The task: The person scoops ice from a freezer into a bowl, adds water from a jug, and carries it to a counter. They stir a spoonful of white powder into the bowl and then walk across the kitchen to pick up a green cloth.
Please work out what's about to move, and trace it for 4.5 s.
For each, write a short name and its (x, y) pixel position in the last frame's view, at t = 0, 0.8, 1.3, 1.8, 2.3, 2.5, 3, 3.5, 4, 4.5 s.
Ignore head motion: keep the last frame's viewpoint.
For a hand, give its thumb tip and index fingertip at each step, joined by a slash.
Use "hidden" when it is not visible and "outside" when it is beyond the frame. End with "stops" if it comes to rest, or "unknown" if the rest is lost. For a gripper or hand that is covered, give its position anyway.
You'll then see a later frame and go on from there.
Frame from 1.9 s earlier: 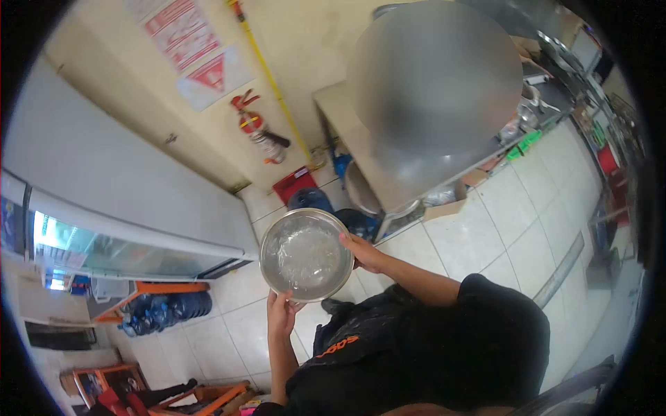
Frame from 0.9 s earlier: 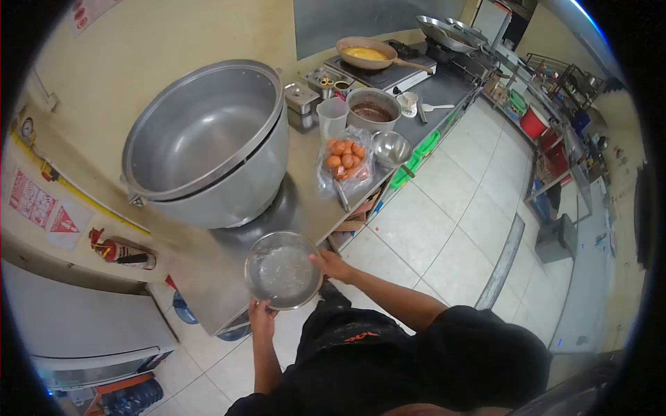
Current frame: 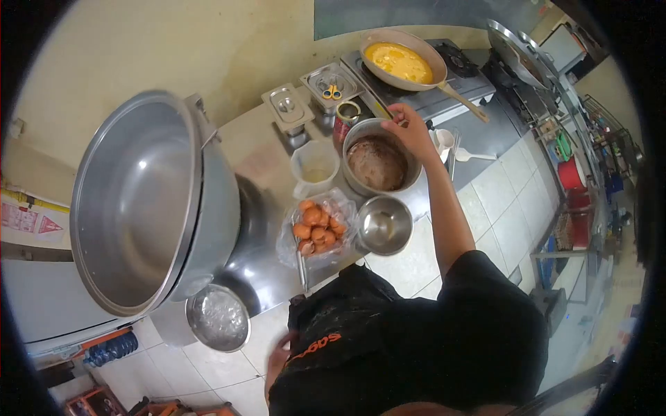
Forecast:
red tin can of powder: (347, 120) (351, 114) (351, 100) (286, 233) (238, 410) outside (196, 397) (159, 341) (160, 328) (163, 327)
round gold can lid: (383, 110) (330, 137) hidden hidden hidden hidden hidden hidden hidden hidden
black measuring spoon: hidden (369, 100) (372, 79) (303, 243) outside outside (202, 394) (202, 348) (207, 352) (218, 332)
left hand: (280, 350)/(280, 342) (348, 128)/(358, 101) (365, 109)/(359, 75) (315, 246)/(285, 212) outside outside (205, 411)/(181, 406) (163, 351)/(146, 344) (163, 343)/(143, 333) (210, 402)/(201, 393)
right hand: (378, 129)/(382, 115) (364, 100)/(363, 100) (396, 95)/(387, 86) (339, 260)/(313, 259) outside outside (208, 387)/(205, 386) (216, 355)/(211, 350) (223, 364)/(217, 360) (230, 336)/(229, 332)

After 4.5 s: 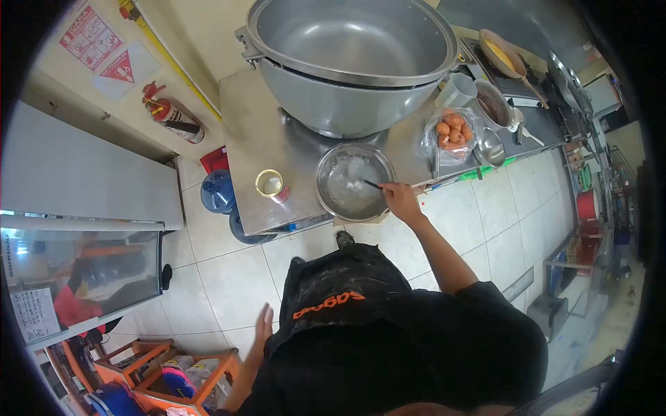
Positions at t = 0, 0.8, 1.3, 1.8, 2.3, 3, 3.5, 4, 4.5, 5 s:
steel bowl of ice water: (355, 182) (355, 182) (355, 182) (355, 182) (355, 182) (355, 182) (355, 182) (355, 182) (360, 181) (400, 203)
black measuring spoon: (373, 185) (379, 194) (379, 194) (380, 190) (387, 187) (398, 203) (480, 82) hidden hidden hidden
left hand: (276, 315)/(268, 301) (286, 321)/(280, 312) (278, 318)/(273, 311) (272, 316)/(268, 310) (266, 311)/(264, 306) (275, 284)/(274, 282) (314, 291)/(312, 292) (343, 209)/(322, 201) (340, 201)/(330, 180) (286, 202)/(254, 192)
right hand: (390, 188)/(386, 186) (395, 191)/(389, 188) (396, 190)/(390, 189) (396, 192)/(391, 190) (400, 199)/(395, 192) (427, 225)/(418, 210) (504, 92)/(499, 88) (435, 160)/(428, 153) (388, 201)/(380, 188) (420, 231)/(417, 219)

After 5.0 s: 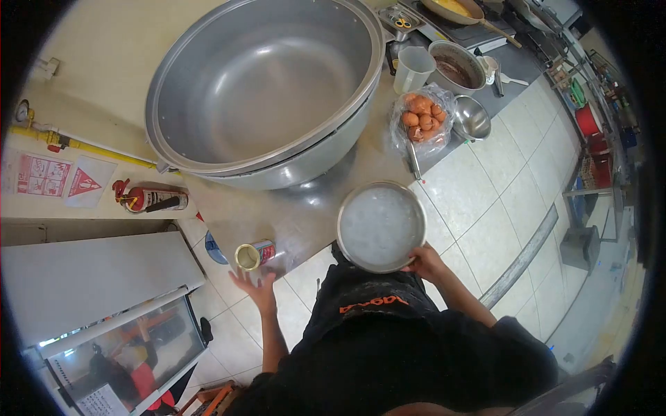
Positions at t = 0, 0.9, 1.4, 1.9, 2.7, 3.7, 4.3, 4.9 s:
steel bowl of ice water: (382, 227) (498, 208) (523, 185) (525, 152) (527, 143) (520, 142) stops
red tin can of powder: (255, 255) (436, 31) (423, 29) stops
round gold can lid: hidden hidden hidden (410, 58) (410, 58) (410, 58) (409, 59) (430, 24)
black measuring spoon: hidden hidden hidden (407, 39) (400, 46) (388, 30) stops
left hand: (266, 272)/(236, 271) (465, 46)/(441, 22) (435, 31)/(419, 11) (406, 42)/(398, 44) (399, 57)/(392, 57) (408, 54)/(410, 49) (409, 62)/(413, 53) (434, 30)/(434, 21)
right hand: (409, 254)/(405, 238) (514, 241)/(508, 229) (534, 213)/(530, 204) (537, 172)/(531, 169) (540, 161)/(535, 158) (534, 160)/(530, 158) stops

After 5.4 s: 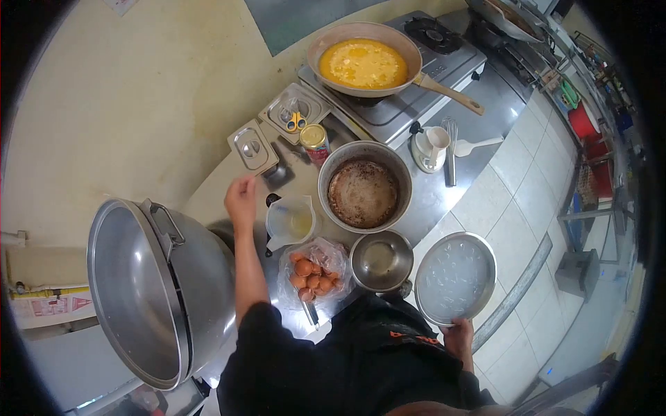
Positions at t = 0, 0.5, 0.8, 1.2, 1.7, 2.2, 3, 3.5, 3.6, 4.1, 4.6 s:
steel bowl of ice water: (456, 279) (458, 278) (457, 282) (456, 285) (454, 285) (472, 291) (556, 343) (577, 357) (579, 360) (584, 371) (588, 377)
black measuring spoon: (271, 208) (244, 198) (248, 161) (251, 168) (263, 159) (366, 188) hidden hidden hidden hidden hidden
small lidded steel container: (254, 147) (254, 147) (254, 147) (255, 148) (262, 142) (369, 170) hidden hidden hidden hidden hidden
left hand: (257, 182)/(253, 179) (255, 214)/(252, 212) (256, 165)/(251, 164) (251, 159)/(231, 153) (264, 150)/(241, 151) (369, 275)/(387, 238) (576, 360)/(563, 360) (601, 310)/(599, 309) (602, 306)/(603, 304) (581, 333)/(580, 325) (593, 341)/(594, 338)
right hand: (456, 320)/(457, 305) (458, 318)/(461, 304) (456, 323)/(459, 308) (455, 326)/(459, 310) (453, 325)/(455, 312) (469, 331)/(472, 316) (545, 364)/(546, 356) (571, 366)/(569, 363) (574, 367)/(572, 365) (580, 375)/(579, 374) (586, 380)/(584, 380)

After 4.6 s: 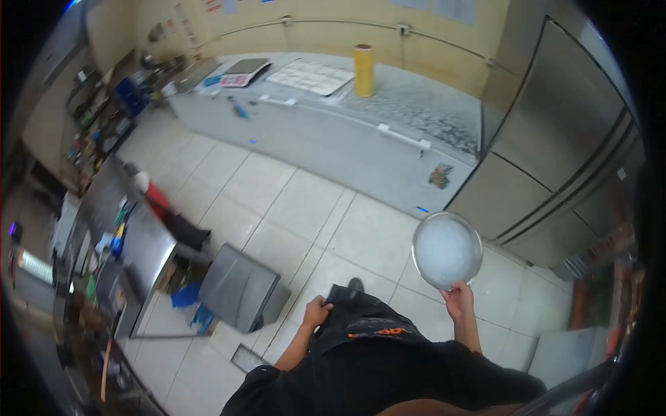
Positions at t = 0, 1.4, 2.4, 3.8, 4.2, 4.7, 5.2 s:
steel bowl of ice water: (446, 251) (440, 100) hidden hidden hidden hidden hidden
green cloth: (121, 216) (121, 216) (121, 216) (103, 193) (106, 137) (125, 118) (113, 128)
left hand: (333, 307)/(326, 304) (360, 180)/(359, 194) (259, 172)/(257, 179) (90, 183)/(89, 186) (103, 127)/(102, 129) (116, 117)/(116, 117) (106, 130)/(106, 130)
right hand: (454, 285)/(454, 271) (447, 112)/(445, 111) (285, 136)/(287, 138) (206, 125)/(208, 125) (138, 116)/(137, 117) (128, 113)/(127, 115) (116, 119)/(115, 120)

